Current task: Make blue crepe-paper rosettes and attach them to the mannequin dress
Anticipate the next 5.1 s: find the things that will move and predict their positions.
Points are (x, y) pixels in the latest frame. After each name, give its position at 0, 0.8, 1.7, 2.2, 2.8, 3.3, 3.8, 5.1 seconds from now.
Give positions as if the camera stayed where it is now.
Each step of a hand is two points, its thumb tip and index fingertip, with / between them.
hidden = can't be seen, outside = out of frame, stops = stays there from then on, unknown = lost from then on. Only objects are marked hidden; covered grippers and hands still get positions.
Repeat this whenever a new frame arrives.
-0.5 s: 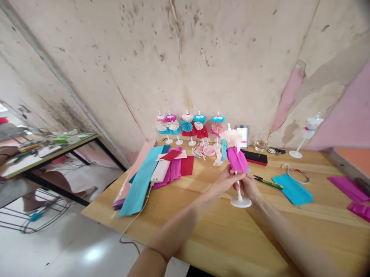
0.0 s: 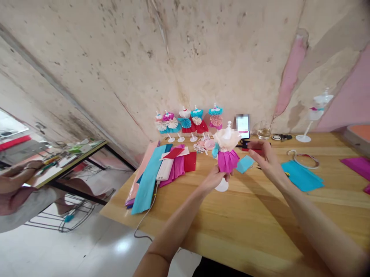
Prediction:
mannequin in cream and magenta dress with blue rosette: (227, 154) (228, 163) (232, 167) (234, 168) (234, 168) (235, 170) (231, 167) (232, 168)
left hand: (230, 171)/(232, 174) (236, 180)/(236, 181) (234, 188)/(236, 189) (235, 190)/(237, 194) (237, 184)/(236, 195) stops
right hand: (248, 154)/(247, 149) (241, 165)/(245, 165) (237, 160)/(241, 160) (238, 158)/(244, 158) (239, 160)/(241, 159) (239, 158)/(244, 158) stops

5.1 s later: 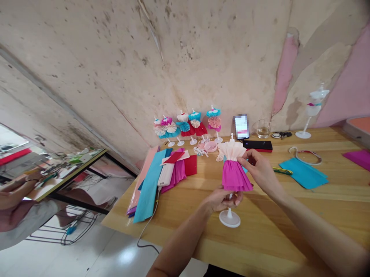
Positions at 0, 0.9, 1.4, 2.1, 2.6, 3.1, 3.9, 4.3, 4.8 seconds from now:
mannequin in cream and magenta dress with blue rosette: (234, 169) (236, 161) (239, 153) (241, 153) (242, 153) (242, 153) (242, 152) (242, 153) (240, 154)
left hand: (238, 188)/(238, 199) (230, 178)/(231, 167) (241, 172)/(242, 172) (223, 163)/(221, 160) (236, 154)/(234, 153) (236, 155)/(231, 151) (231, 160)/(231, 158) (228, 160)/(227, 158) (240, 161)/(230, 153)
right hand: (239, 157)/(243, 161) (228, 174)/(230, 168) (238, 165)/(239, 161) (251, 152)/(254, 150) (255, 150)/(257, 151) (251, 159)/(252, 154) (244, 167)/(243, 162) (252, 163)/(250, 157) (250, 158)/(252, 146)

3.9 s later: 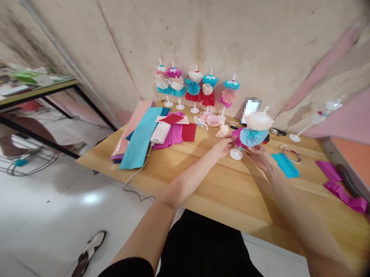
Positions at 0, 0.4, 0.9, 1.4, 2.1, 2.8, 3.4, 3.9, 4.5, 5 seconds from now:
mannequin in cream and magenta dress with blue rosette: (252, 134) (252, 134) (257, 134) (254, 134) (258, 135) (238, 131) (250, 121) (248, 122) (250, 121) (254, 120)
small light blue paper piece: hidden hidden hidden hidden hidden (250, 151) (253, 165) (252, 158) stops
yellow and green utility knife: (272, 161) (272, 161) (272, 161) (272, 161) (272, 161) (269, 160) (272, 164) (268, 166) (274, 162) (278, 168)
small dark thread snips: (275, 154) (275, 154) (275, 154) hidden hidden (269, 156) (279, 165) (278, 162) (279, 159) (278, 158)
left hand: (238, 138)/(238, 137) (235, 137)/(234, 135) (255, 140)/(246, 130) (254, 133)/(246, 126) (259, 142)/(249, 121) (236, 148)/(234, 150) (248, 140)/(247, 140) (244, 141)/(244, 140) (243, 140)/(241, 139) (244, 141)/(238, 135)
right hand: (249, 147)/(249, 143) (258, 146)/(257, 141) (264, 140)/(268, 131) (259, 136)/(266, 131) (266, 144)/(271, 130) (252, 161)/(247, 158) (258, 178)/(251, 169) (276, 170)/(270, 164) (267, 169)/(271, 166) (260, 174)/(259, 175)

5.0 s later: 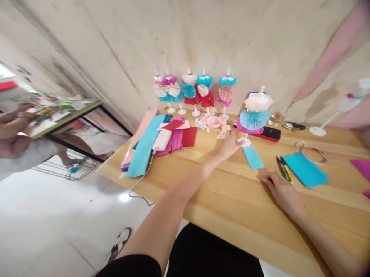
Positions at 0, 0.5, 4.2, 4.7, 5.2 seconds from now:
thin roll of white double-sided tape: (313, 154) (313, 154) (313, 154) (313, 148) (313, 143)
left hand: (244, 141)/(238, 135) (258, 167)/(260, 161) (218, 113)/(217, 112) (235, 145)/(233, 150) (250, 167)/(250, 165)
right hand: (264, 178)/(265, 179) (255, 161)/(253, 161) (225, 166)/(223, 165) (278, 144)/(280, 146) (309, 137)/(313, 137)

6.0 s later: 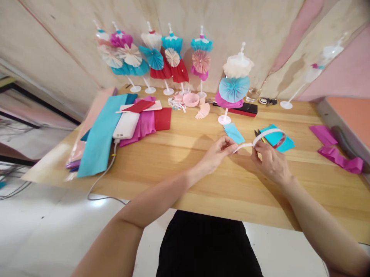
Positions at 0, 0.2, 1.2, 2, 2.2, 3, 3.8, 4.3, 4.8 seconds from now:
thin roll of white double-sided tape: (270, 139) (273, 140) (269, 143) (263, 143) (263, 144) (272, 144) (246, 144) (246, 145) (243, 148)
left hand: (239, 146)/(234, 147) (241, 149)/(236, 150) (240, 153)/(244, 152) (240, 157)/(242, 152) (240, 159)/(241, 152) (240, 151)/(242, 155) (242, 150)/(244, 150) (245, 153)/(245, 155) (244, 156)/(247, 157)
right hand: (255, 153)/(252, 149) (258, 151)/(253, 142) (247, 157)/(251, 155) (243, 158)/(246, 154) (245, 159)/(245, 151) (251, 157)/(248, 151) (249, 152)/(242, 146) (251, 155)/(247, 148) (248, 158)/(246, 154)

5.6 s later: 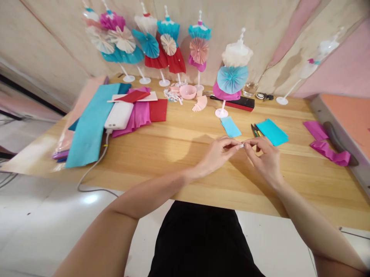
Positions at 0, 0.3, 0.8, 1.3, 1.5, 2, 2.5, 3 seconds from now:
thin roll of white double-sided tape: (242, 145) (241, 144) (238, 144) (234, 146) (234, 149) (235, 152) stops
left hand: (241, 146)/(244, 147) (240, 146)/(243, 147) (247, 152)/(243, 134) (239, 149)/(241, 146) (235, 148)/(239, 148) (238, 147)/(241, 149) stops

